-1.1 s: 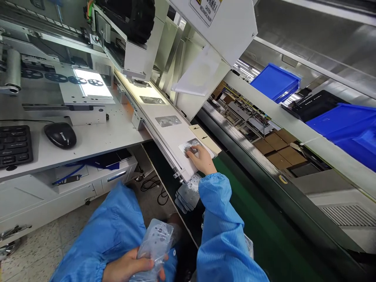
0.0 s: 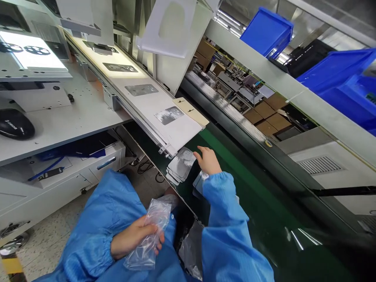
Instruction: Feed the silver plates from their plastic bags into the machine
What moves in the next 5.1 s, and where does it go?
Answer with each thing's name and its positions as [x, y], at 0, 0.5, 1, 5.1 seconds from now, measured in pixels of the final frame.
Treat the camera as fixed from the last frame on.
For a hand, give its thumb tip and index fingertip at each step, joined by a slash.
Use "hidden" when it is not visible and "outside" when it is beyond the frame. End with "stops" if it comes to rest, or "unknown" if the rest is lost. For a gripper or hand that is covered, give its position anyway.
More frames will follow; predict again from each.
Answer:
clear plastic bags with plates: [149, 233] [199, 256] [199, 256] hidden
clear plastic bags with plates: hidden [227, 214] [228, 215] [154, 231]
left hand: [162, 224]/[162, 226] [176, 248]/[169, 233] [182, 251]/[177, 244] [158, 237]/[166, 234]
right hand: [193, 155]/[192, 150] [200, 252]/[197, 246] [238, 218]/[240, 226] [191, 146]/[194, 148]

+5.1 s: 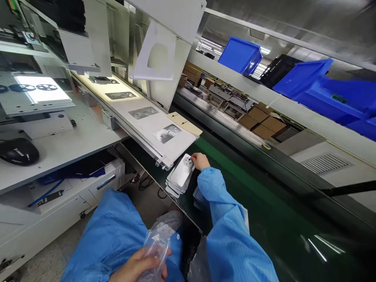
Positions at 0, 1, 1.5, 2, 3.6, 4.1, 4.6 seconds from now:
clear plastic bags with plates: [155, 251] outside outside hidden hidden hidden hidden
clear plastic bags with plates: hidden [234, 230] [237, 230] [249, 234] [141, 253] [143, 262] [135, 260]
right hand: [187, 157]/[190, 159] outside [242, 239]/[244, 243] [252, 235]/[246, 242] [153, 257]/[150, 253] [169, 236]/[169, 236] [156, 204]/[160, 210]

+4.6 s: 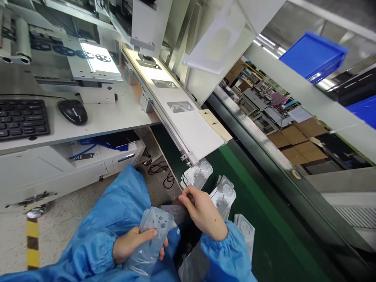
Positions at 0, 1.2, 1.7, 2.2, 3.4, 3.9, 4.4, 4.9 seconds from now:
silver plate: hidden [203, 131] [203, 133] [197, 126] [197, 123] stops
silver plate: hidden hidden hidden hidden [159, 243] [208, 201] [199, 175] [199, 175]
clear plastic bags with plates: [149, 240] hidden hidden [144, 208] [161, 243] [159, 261] [157, 252] [195, 270]
right hand: [177, 198]/[180, 204] [199, 135]/[202, 130] [196, 134]/[199, 132] [195, 137]/[196, 133] [182, 198]/[176, 198] [230, 187]/[223, 185] [208, 181]/[209, 173] outside/[204, 277]

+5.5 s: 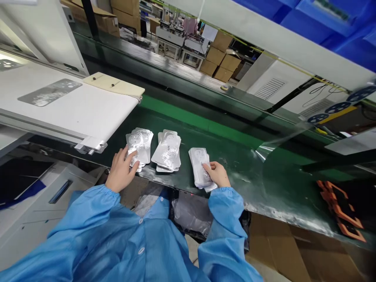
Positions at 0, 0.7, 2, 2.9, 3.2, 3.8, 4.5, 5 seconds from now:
silver plate: hidden hidden [55, 262] [94, 101] [90, 105] [59, 99] [52, 94] [52, 94]
silver plate: hidden hidden hidden [112, 225] [112, 220] [108, 218] [128, 231] [145, 164]
clear plastic bags with plates: [200, 166] [226, 180] [102, 247] [114, 224] [114, 217] [110, 216] [135, 229] [123, 238]
left hand: [137, 160]/[136, 151] [197, 172]/[194, 155] unknown
right hand: [203, 163]/[207, 166] [229, 178]/[230, 181] [67, 239]/[85, 224] [91, 74]/[98, 78] [78, 96]/[84, 92] [58, 111]/[62, 103] [89, 237]/[101, 229] [142, 140]/[140, 142]

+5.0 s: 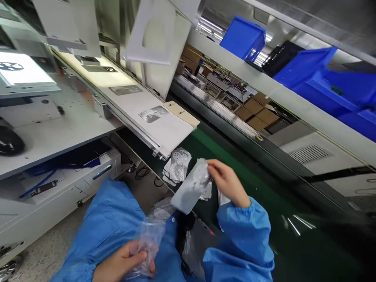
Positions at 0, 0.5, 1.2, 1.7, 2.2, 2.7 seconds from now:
silver plate: [191, 186] [180, 166] stops
clear plastic bags with plates: [147, 247] [164, 230] [218, 269] hidden hidden hidden
clear plastic bags with plates: hidden [234, 201] [245, 219] [239, 225] [228, 220] [147, 256]
left hand: [147, 253]/[154, 255] [175, 232]/[172, 221] [224, 223]/[219, 224] [220, 238]/[212, 228] [197, 233]/[204, 226] [156, 223]/[163, 212]
right hand: [204, 170]/[197, 169] [190, 198]/[188, 179] [248, 260]/[242, 256] [235, 220]/[236, 219] [218, 223]/[215, 216] [175, 205]/[172, 203]

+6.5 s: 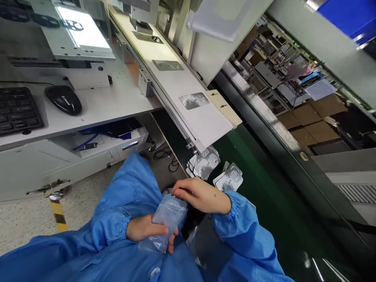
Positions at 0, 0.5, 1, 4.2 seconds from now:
silver plate: [166, 222] [218, 134] [211, 120] [206, 113]
left hand: [172, 231]/[178, 234] [170, 241]/[176, 241] [171, 236]/[176, 235] [202, 266]/[195, 263]
right hand: [174, 192]/[173, 199] [241, 122]/[233, 121] [204, 123]/[206, 117] unknown

